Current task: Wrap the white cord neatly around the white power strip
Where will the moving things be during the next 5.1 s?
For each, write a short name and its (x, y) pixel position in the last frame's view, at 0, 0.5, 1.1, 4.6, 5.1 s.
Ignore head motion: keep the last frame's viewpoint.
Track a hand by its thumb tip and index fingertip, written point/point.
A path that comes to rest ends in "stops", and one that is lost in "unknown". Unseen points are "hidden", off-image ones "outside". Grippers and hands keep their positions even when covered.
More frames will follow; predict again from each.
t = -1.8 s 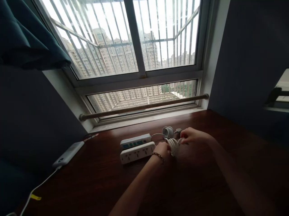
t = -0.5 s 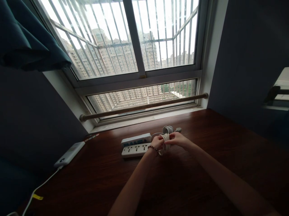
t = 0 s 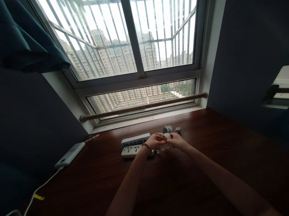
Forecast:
white power strip with white cord: (135, 151) (134, 152) (137, 151) (87, 169) (113, 165)
left hand: (166, 143)/(166, 142) (167, 147)/(167, 142) (153, 150)/(153, 146) (97, 127)/(125, 129) (105, 139)/(127, 131)
right hand: (165, 140)/(166, 141) (167, 151)/(166, 142) (168, 157)/(168, 147) unknown

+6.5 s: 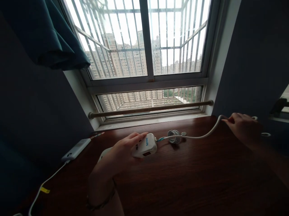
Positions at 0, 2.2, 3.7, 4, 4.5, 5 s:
white power strip with white cord: (135, 149) (153, 125) (147, 138) (148, 138) (152, 139) (157, 133)
left hand: (141, 158)/(148, 134) (168, 134)/(174, 144) (143, 149)/(143, 132) (146, 152)/(147, 137) (150, 148)/(152, 132) (150, 135)/(141, 119)
right hand: (224, 119)/(233, 122) (173, 130)/(173, 125) (180, 126)/(179, 127) (179, 124)/(177, 124) (173, 138)/(167, 124) (170, 122)/(175, 129)

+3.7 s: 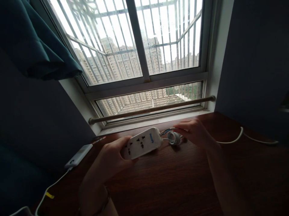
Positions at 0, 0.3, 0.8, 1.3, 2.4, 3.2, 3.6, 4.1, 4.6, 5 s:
white power strip with white cord: (138, 146) (139, 146) (144, 146) (149, 139) (147, 139) (117, 127) (134, 139) (168, 161) (143, 124) (154, 139)
left hand: (135, 158)/(135, 138) (137, 161)/(138, 144) (141, 157)/(144, 139) (139, 143)/(130, 126) (145, 140)/(136, 124) (121, 132)/(108, 123) (131, 144)/(130, 129) (162, 167)/(169, 147) (146, 132)/(136, 122) (154, 145)/(153, 131)
right hand: (173, 130)/(173, 131) (172, 127)/(171, 127) (165, 145)/(156, 131) (162, 126)/(169, 133) (160, 133)/(165, 134) (183, 141)/(185, 140) (195, 115)/(195, 116) (167, 128)/(170, 129) (161, 148)/(167, 154) (159, 148)/(163, 149)

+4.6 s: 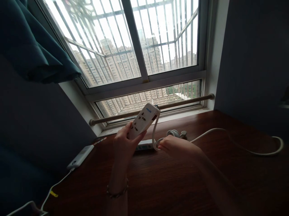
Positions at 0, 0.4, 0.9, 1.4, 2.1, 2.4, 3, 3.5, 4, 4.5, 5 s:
white power strip with white cord: (141, 124) (153, 138) (162, 140) (145, 127) (160, 130) (161, 137) (178, 155) (160, 128) (127, 123) (163, 137) (172, 147)
left hand: (145, 132)/(134, 122) (152, 144)/(151, 131) (159, 151)/(156, 126) (144, 124)/(148, 125) (161, 136)/(153, 128) (162, 143)/(160, 129) (175, 162)/(175, 144) (158, 140)/(152, 122) (125, 123)/(131, 123) (165, 142)/(160, 130) (170, 156)/(171, 136)
right hand: (159, 147)/(165, 152) (156, 147)/(161, 148) (163, 124)/(165, 131) (178, 132)/(180, 132) (172, 139)/(176, 141) (169, 141)/(171, 143) (172, 146)/(172, 133) (169, 125)/(173, 126) (174, 128)/(177, 131) (174, 141)/(178, 144) (177, 140)/(176, 140)

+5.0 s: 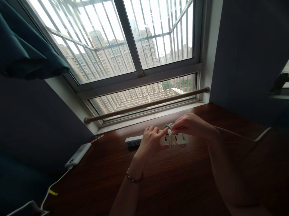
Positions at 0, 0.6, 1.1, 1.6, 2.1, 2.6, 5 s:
white power strip with white cord: (168, 139) (177, 149) (144, 119) (137, 120) (158, 124) (171, 141) (158, 141)
left hand: (167, 147)/(168, 128) (173, 157)/(174, 135) (148, 121)/(147, 117) unknown
right hand: (173, 132)/(173, 132) (174, 132)/(173, 133) (167, 124)/(167, 122) (170, 122)/(173, 124) (169, 129)/(174, 132) (167, 142)/(173, 131) (173, 117)/(175, 116)

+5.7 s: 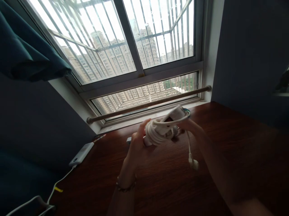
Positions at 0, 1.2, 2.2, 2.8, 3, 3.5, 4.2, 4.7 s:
white power strip with white cord: (162, 128) (156, 122) (155, 127) (133, 121) (125, 122) (150, 125) (134, 120) (155, 124)
right hand: (166, 120)/(167, 125) (157, 131)/(164, 135) (169, 116)/(166, 116) (159, 133)/(154, 134) (163, 127)/(156, 130) (188, 142)/(169, 124) (175, 112)/(175, 110) (172, 127)/(170, 135)

